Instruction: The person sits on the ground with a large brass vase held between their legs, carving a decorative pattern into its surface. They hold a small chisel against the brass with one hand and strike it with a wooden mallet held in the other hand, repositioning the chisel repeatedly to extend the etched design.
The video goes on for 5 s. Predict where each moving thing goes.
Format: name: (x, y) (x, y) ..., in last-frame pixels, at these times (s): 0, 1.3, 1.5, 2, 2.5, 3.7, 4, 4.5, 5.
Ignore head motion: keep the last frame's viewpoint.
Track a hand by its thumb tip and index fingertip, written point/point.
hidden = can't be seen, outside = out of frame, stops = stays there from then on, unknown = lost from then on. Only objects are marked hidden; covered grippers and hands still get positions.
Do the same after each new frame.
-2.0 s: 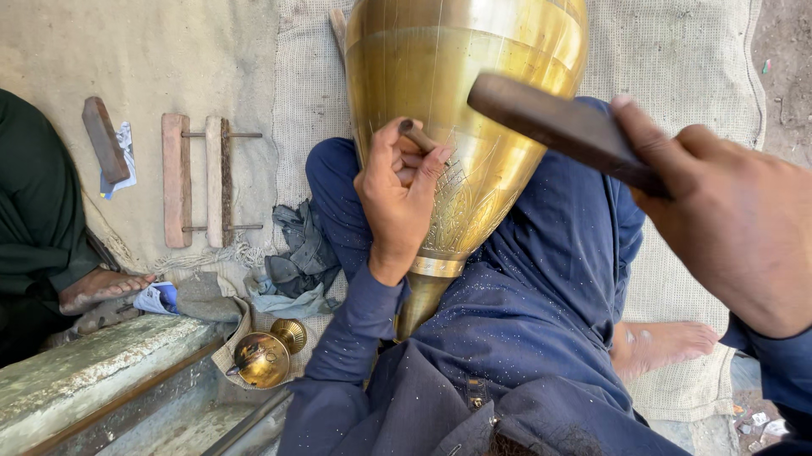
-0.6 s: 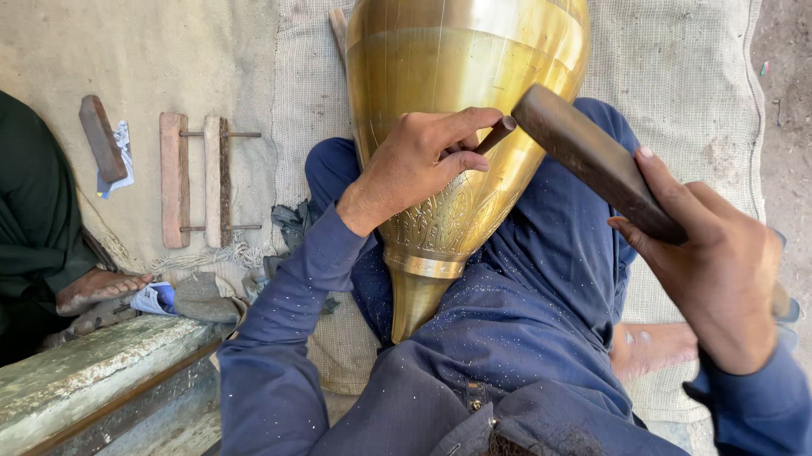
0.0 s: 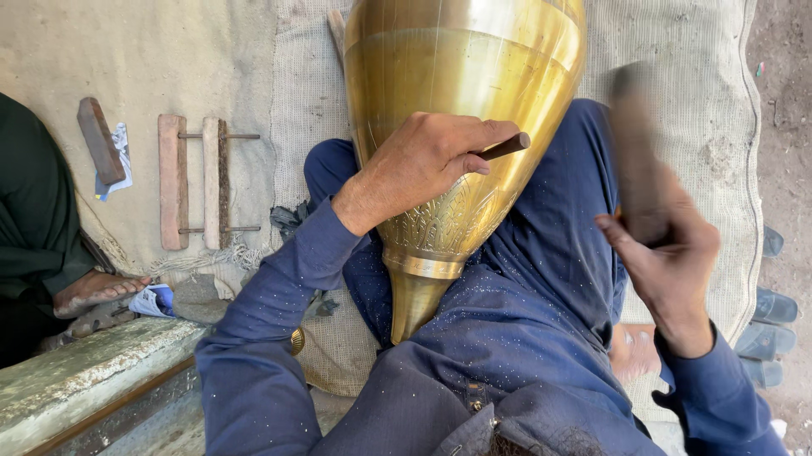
small metal chisel: (501, 148) (449, 131) (440, 128) (489, 132) (502, 144) (330, 104) (337, 105) (341, 107) (345, 109)
long dark wooden mallet bar: (641, 177) (574, 130) (597, 126) (632, 174) (606, 201) (646, 228) (657, 235) stops
left hand: (493, 170)/(519, 124) (448, 149)/(416, 124) (459, 143)/(431, 106) (489, 158)/(509, 105) (492, 164)/(522, 123) (333, 78)/(349, 78) (340, 80)/(351, 81) (354, 101)/(361, 98) (350, 87)/(353, 83)
right hand: (599, 215)/(645, 162) (592, 145)/(519, 74) (614, 161)/(584, 80) (618, 224)/(653, 139) (589, 243)/(627, 179) (655, 99)/(661, 83) outside outside (568, 90)/(572, 58)

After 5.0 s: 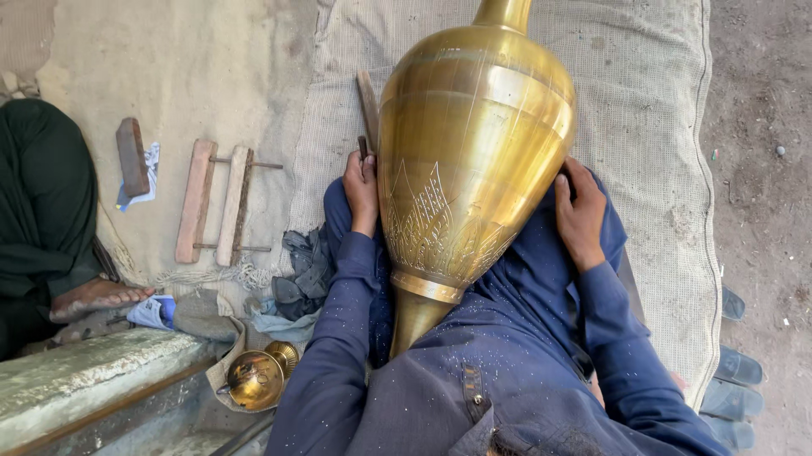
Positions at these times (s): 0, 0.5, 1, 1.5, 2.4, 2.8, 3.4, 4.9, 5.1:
small metal chisel: (363, 151) (368, 149) (370, 146) (377, 147) (358, 168) (482, 251) (543, 204) (499, 210) (499, 216)
long dark wooden mallet bar: (629, 285) (615, 250) (621, 279) (607, 225) stops
left hand: (370, 133)/(372, 130) (373, 138)/(377, 135) (376, 131)/(378, 128) (381, 131)/(386, 124) (358, 158)/(355, 142) (464, 255)/(460, 246) (460, 256)/(466, 233) (457, 251)/(442, 238) (456, 251)/(441, 238)
right hand: (557, 153)/(561, 129) (607, 238)/(602, 245) (608, 260)/(609, 289) (604, 101)/(596, 96) (580, 213)/(580, 202) (464, 254)/(456, 237) (534, 196)/(524, 194) (480, 205)/(494, 196) (480, 212)/(493, 198)

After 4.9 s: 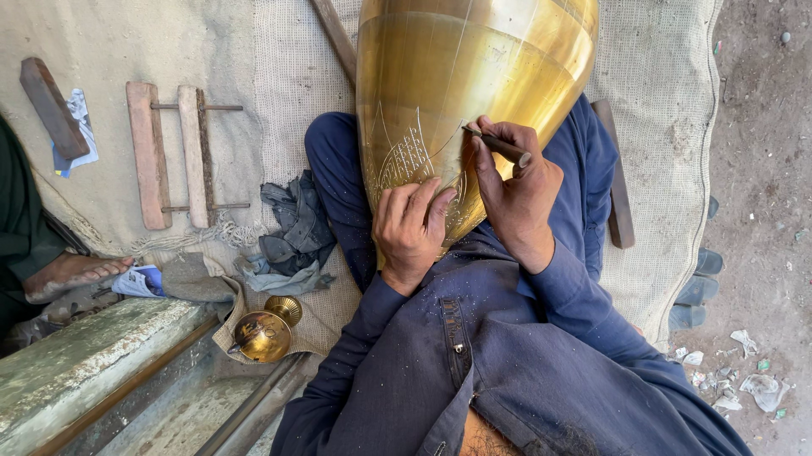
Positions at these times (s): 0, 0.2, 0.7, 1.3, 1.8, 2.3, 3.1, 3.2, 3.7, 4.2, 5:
small metal chisel: (497, 146) (497, 152) (498, 166) (499, 178) (526, 169) (510, 170) (508, 173) (511, 170) (498, 185) (490, 192) (477, 196)
left hand: (452, 192)/(436, 179) (451, 192)/(435, 179) (452, 192)/(434, 178) (450, 191)/(432, 179) (443, 189)/(424, 177) (430, 191)/(412, 179) stops
right hand: (476, 141)/(492, 130) (476, 150)/(490, 133) (476, 160)/(491, 150) (473, 175)/(490, 163) (507, 163)/(510, 151) (489, 151)/(501, 154) (487, 153)/(498, 156) (492, 151)/(503, 154) (478, 164)/(492, 166) (468, 171)/(480, 174) (455, 183)/(465, 183)

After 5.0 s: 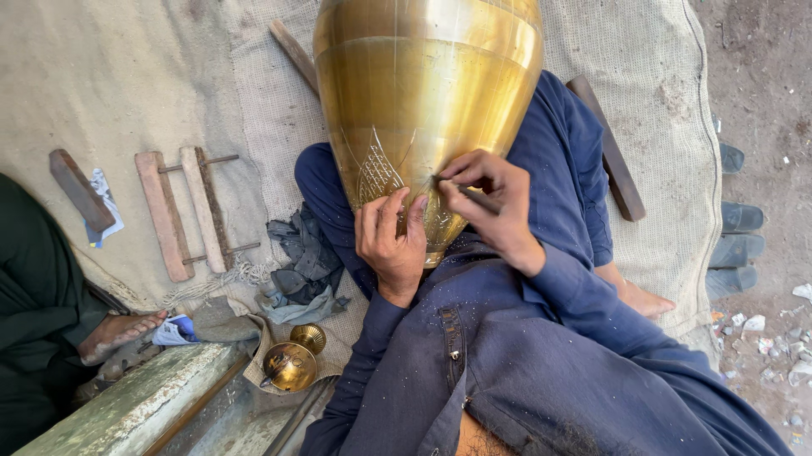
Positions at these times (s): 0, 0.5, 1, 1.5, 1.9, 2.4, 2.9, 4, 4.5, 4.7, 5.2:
large brass vase: (425, 101) (424, 125) stops
small metal chisel: (469, 195) (418, 152) (365, 108) (392, 74) (415, 72) (419, 66) (417, 70) (416, 81) (417, 87) (416, 93) (416, 101)
long dark wooden mallet bar: (610, 149) (610, 149) (608, 146) (616, 131) (653, 26) (563, 44) (541, 32) (522, 49) (511, 56) (509, 53) (538, 93)
left hand: (424, 198)/(405, 191) (444, 212)/(455, 208) (392, 121)/(365, 92) (414, 87)/(393, 59) (433, 93)/(414, 40) (433, 87)/(415, 36) (435, 89)/(413, 41) (434, 96)/(409, 53) (435, 107)/(413, 65) (435, 112)/(411, 72) (434, 110)/(408, 73)
right hand: (445, 187)/(456, 185) (505, 215)/(511, 201) (624, 140)/(631, 152) (618, 118)/(630, 136) (619, 66)/outside (533, 65)/outside (531, 66)/outside (528, 84)/(497, 19) (518, 86)/(496, 22) (514, 89)/(495, 28) (508, 97)/(485, 34)

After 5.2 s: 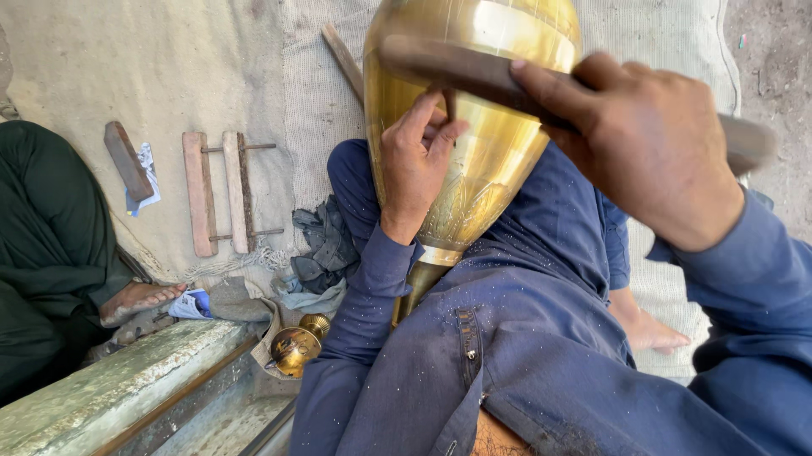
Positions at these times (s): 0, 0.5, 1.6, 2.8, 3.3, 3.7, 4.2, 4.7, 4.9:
small metal chisel: (450, 109) (451, 114) (452, 126) (453, 141) (453, 142) (454, 148) (496, 99) (515, 98) (516, 95)
long dark wooden mallet bar: (571, 101) (590, 98) (573, 110) (576, 124) (587, 120) (605, 148) (563, 182) (657, 123) (655, 111)
left hand: (466, 120)/(446, 82) (466, 129)/(446, 90) (465, 132)/(443, 93) (469, 148)/(449, 118) (468, 149)/(448, 118) (464, 152)/(444, 122) (503, 121)/(504, 71) (512, 124)/(533, 65) (512, 124)/(531, 66)
right hand: (540, 110)/(526, 48) (545, 117)/(521, 63) (538, 121)/(515, 66) (538, 146)/(508, 95) (547, 146)/(525, 89) (573, 171)/(559, 101) (538, 213)/(563, 182) (592, 162)/(609, 141) (608, 148)/(633, 127)

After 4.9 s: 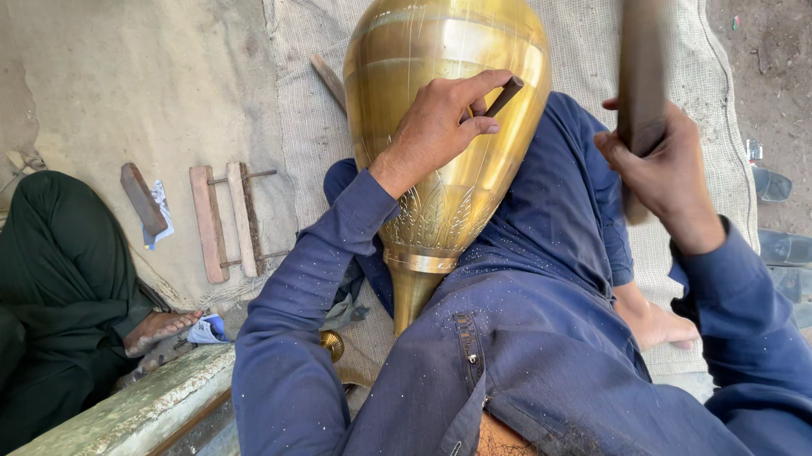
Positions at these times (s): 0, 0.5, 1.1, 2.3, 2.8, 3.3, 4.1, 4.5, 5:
small metal chisel: (500, 100) (503, 104) (504, 109) (504, 121) (505, 123) (503, 128) (505, 132) (502, 134) (501, 138)
long dark wooden mallet bar: (642, 101) (621, 110) (644, 112) (602, 145) (601, 147) (623, 136) (593, 162) (633, 142) (592, 164)
left hand: (500, 128)/(511, 71) (502, 133)/(515, 76) (501, 137)/(516, 82) (497, 147)/(517, 95) (496, 149)/(517, 100) (494, 152)/(517, 102) (493, 157)/(518, 109) (493, 160)/(516, 113) (492, 162)/(518, 116)
right hand: (600, 143)/(623, 119) (598, 145)/(622, 129) (594, 158)/(617, 147) (597, 164)/(619, 151) (592, 167)/(612, 157) (587, 171)/(612, 164) (587, 180)/(610, 166) (582, 178)/(605, 175) (581, 183)/(604, 172)

